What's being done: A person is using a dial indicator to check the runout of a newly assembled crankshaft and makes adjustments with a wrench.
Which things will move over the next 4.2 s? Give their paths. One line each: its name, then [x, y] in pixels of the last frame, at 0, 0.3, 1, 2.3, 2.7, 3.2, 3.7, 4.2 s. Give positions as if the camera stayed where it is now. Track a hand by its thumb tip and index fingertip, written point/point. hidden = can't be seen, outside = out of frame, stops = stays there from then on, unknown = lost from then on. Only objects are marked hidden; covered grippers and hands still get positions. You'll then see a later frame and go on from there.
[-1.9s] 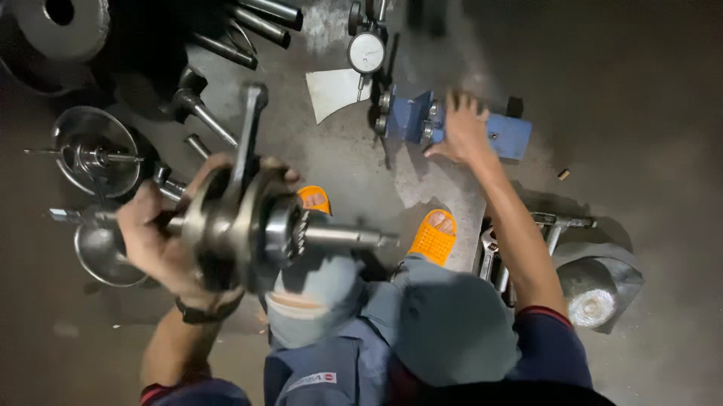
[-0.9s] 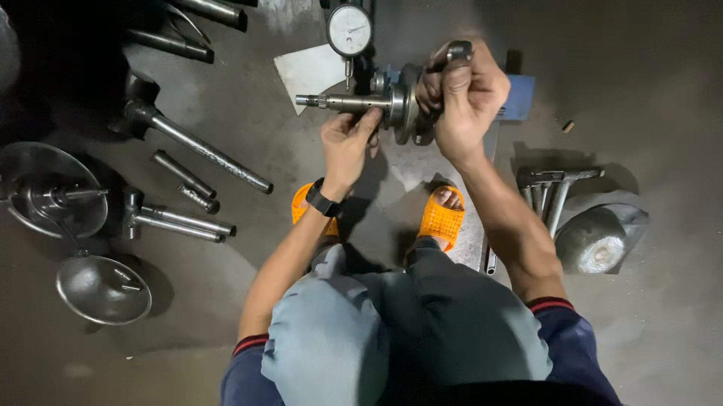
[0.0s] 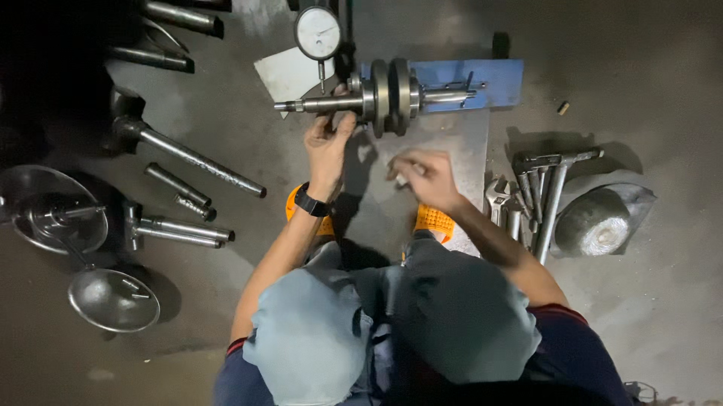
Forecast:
left hand: [357, 111]/[354, 118] [354, 116]/[345, 140] [355, 115]/[347, 139] [356, 116]/[336, 140] [337, 170]/[335, 165] [346, 180]/[355, 178] [344, 183]/[355, 180] [340, 182]/[352, 178]
right hand: [391, 169]/[391, 177] [411, 108]/[414, 65] [391, 96]/[405, 55] [388, 98]/[390, 64] [477, 67]/[469, 80] [444, 94]/[451, 109] [464, 96]/[449, 106] [447, 114]/[453, 93]

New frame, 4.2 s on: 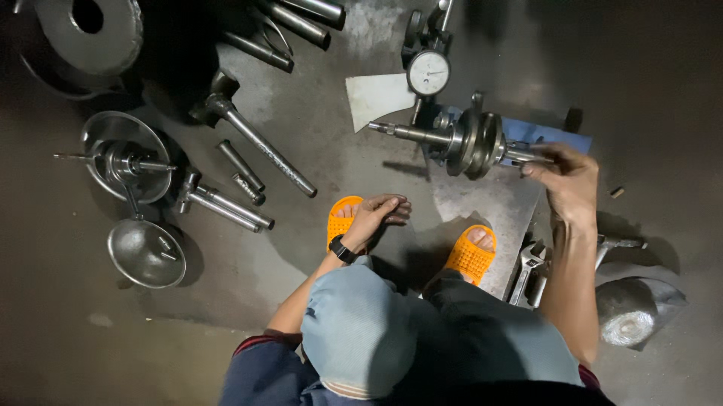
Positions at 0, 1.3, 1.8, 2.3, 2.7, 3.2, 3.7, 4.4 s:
left hand: [398, 206]/[408, 205] [399, 203]/[404, 206] [398, 206]/[405, 205] [396, 203]/[403, 205] [401, 203]/[407, 207] [399, 201]/[404, 205] [377, 156]/[378, 152] [371, 100]/[372, 49]
right hand: [522, 173]/[532, 155] [515, 179]/[543, 136] [487, 187]/[478, 183] [514, 143]/[506, 159] [563, 172]/[579, 176] [533, 172]/[538, 152] [534, 160]/[550, 154] [485, 217]/[491, 214]

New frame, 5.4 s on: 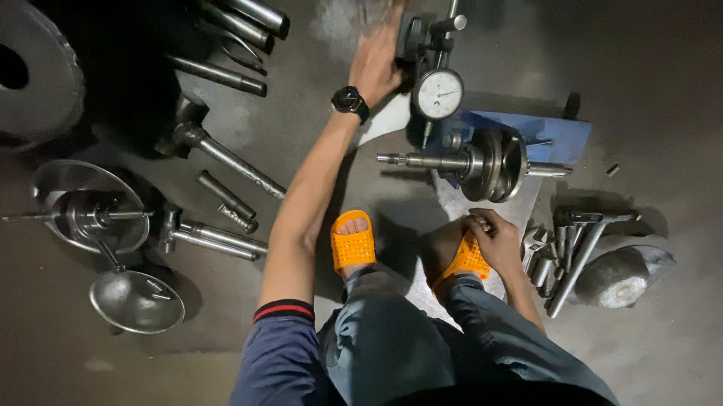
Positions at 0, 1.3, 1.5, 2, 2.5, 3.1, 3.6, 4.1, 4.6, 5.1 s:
dial indicator on stand: [438, 94] [395, 95] [393, 97] [396, 95] [396, 95] [394, 98] [396, 89] stops
left hand: [398, 70]/outside [361, 54]/outside [374, 56]/outside [354, 87]/[365, 69] [364, 78]/[369, 65] [407, 54]/[409, 43] [392, 56]/[392, 38] [394, 57]/[402, 75] [365, 64]/[380, 64] [386, 92]/[355, 43]
right hand: [475, 228]/[471, 218] [462, 223]/[459, 216] [461, 224]/[458, 215] [455, 222]/[453, 214] [452, 223]/[450, 211] [451, 220]/[451, 211] [596, 169]/[555, 168] [565, 170]/[545, 187] [541, 191]/[548, 167] [553, 186]/[548, 181]

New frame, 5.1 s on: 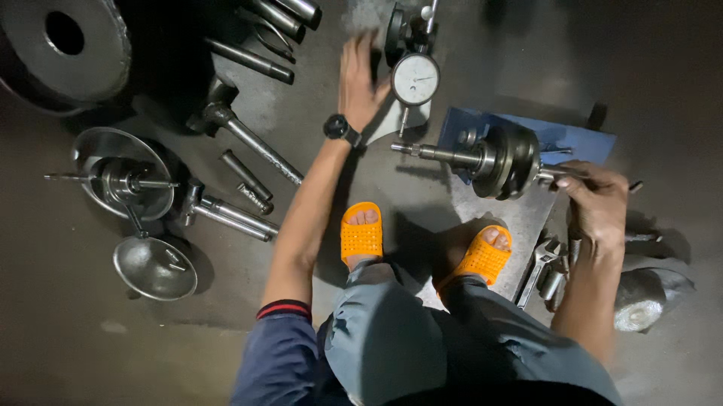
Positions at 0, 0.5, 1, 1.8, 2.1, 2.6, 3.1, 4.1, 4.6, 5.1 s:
left hand: [404, 83]/[379, 34] [420, 49]/outside [403, 52]/outside [396, 56]/outside [411, 53]/outside [416, 52]/outside [404, 58]/outside [393, 160]/[391, 139] [401, 202]/[409, 199] [403, 207]/[412, 201]
right hand: [562, 188]/[559, 183] [561, 178]/[553, 189] [573, 183]/[558, 189] [555, 194]/[561, 175] [568, 184]/[557, 190] [555, 192]/[565, 170] [565, 183]/[563, 185] [580, 181]/[562, 185] [569, 184]/[553, 167] [560, 190]/[559, 180]

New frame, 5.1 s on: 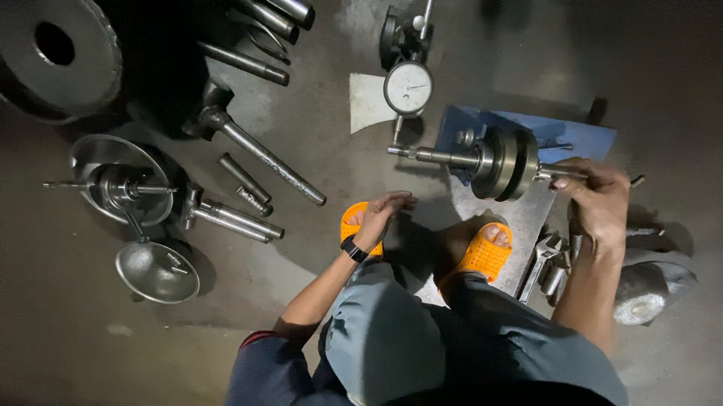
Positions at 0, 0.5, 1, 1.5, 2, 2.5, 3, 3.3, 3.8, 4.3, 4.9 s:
right hand: [560, 189]/[559, 179] [587, 171]/[558, 186] [557, 189]/[562, 174] [564, 186]/[561, 180] [568, 180]/[558, 186] [574, 190]/[562, 166] [557, 188]/[558, 176] [579, 188]/[561, 157] [563, 184]/[563, 178] [580, 180]/[561, 167] [575, 179]/[557, 183]

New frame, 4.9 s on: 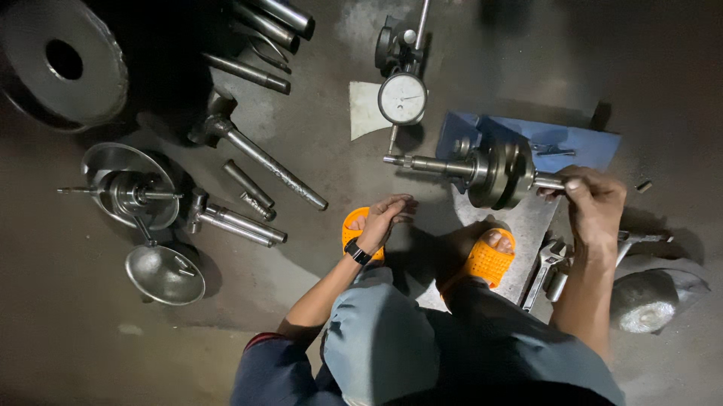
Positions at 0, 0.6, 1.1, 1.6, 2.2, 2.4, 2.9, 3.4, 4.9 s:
steel crankshaft with connecting rod: [500, 175] [502, 172] [509, 223] [677, 363] [475, 124] [522, 83] [516, 71] [642, 298] [518, 175]
left hand: [404, 208]/[414, 203] [414, 207]/[421, 197] [462, 209]/[462, 210] [691, 307]/[702, 319] [282, 286]/[291, 253] [192, 334]/[189, 310] [193, 314]/[200, 294] [611, 303]/[613, 290] [466, 178]/[466, 167]
right hand: [571, 189]/[554, 192] [566, 196]/[563, 189] [566, 249]/[569, 250] outside/[696, 286] [508, 143]/[507, 124] [525, 94]/[537, 73] [506, 77]/[555, 40] [601, 327]/[682, 255] [555, 191]/[564, 183]

